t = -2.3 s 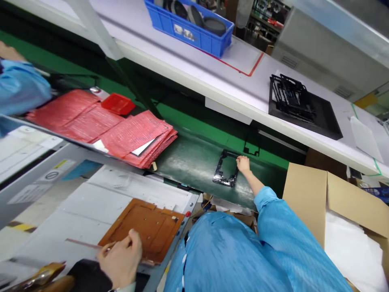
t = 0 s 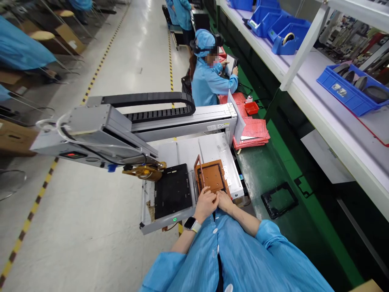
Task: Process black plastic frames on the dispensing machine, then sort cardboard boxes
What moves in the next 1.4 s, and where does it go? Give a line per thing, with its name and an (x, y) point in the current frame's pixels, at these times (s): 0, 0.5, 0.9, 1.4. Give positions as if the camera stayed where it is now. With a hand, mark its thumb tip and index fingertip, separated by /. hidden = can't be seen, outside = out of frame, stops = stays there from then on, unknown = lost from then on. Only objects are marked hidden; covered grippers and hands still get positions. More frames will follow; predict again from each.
orange hinged fixture lid: (199, 175) (199, 175) (202, 175) (208, 179)
left hand: (218, 194)/(214, 203) (220, 194)/(215, 203) (222, 197)/(220, 201) (226, 200)/(229, 192)
right hand: (216, 199)/(215, 199) (216, 198)/(217, 198) (219, 200)/(218, 194) (225, 204)/(224, 195)

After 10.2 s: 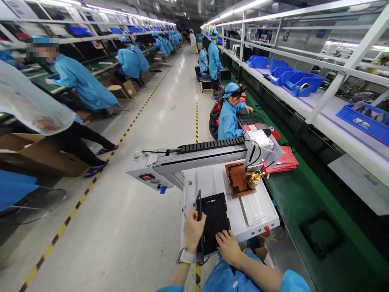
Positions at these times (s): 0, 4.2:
black plastic frame: (322, 234) (287, 216)
black plastic frame: (214, 221) (351, 224)
right hand: (217, 248)/(216, 235) (275, 240)/(271, 238)

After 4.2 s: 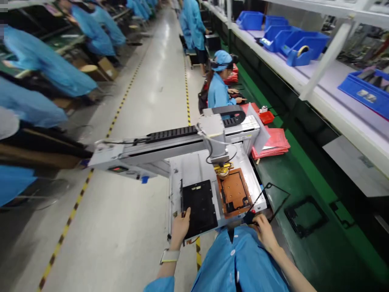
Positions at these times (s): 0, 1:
black plastic frame: (267, 204) (198, 208)
right hand: (256, 224)/(253, 223) (199, 232)/(198, 228)

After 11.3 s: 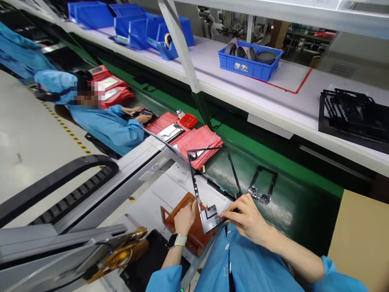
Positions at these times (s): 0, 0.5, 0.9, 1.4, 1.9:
black plastic frame: (213, 187) (208, 177) (207, 174) (270, 157) (274, 153)
orange hinged fixture lid: (177, 227) (174, 233) (171, 238) (167, 245) (166, 237)
right hand: (228, 217)/(221, 214) (233, 205)/(221, 205) (228, 202)/(219, 200) (270, 163)/(271, 162) (258, 197)/(259, 193)

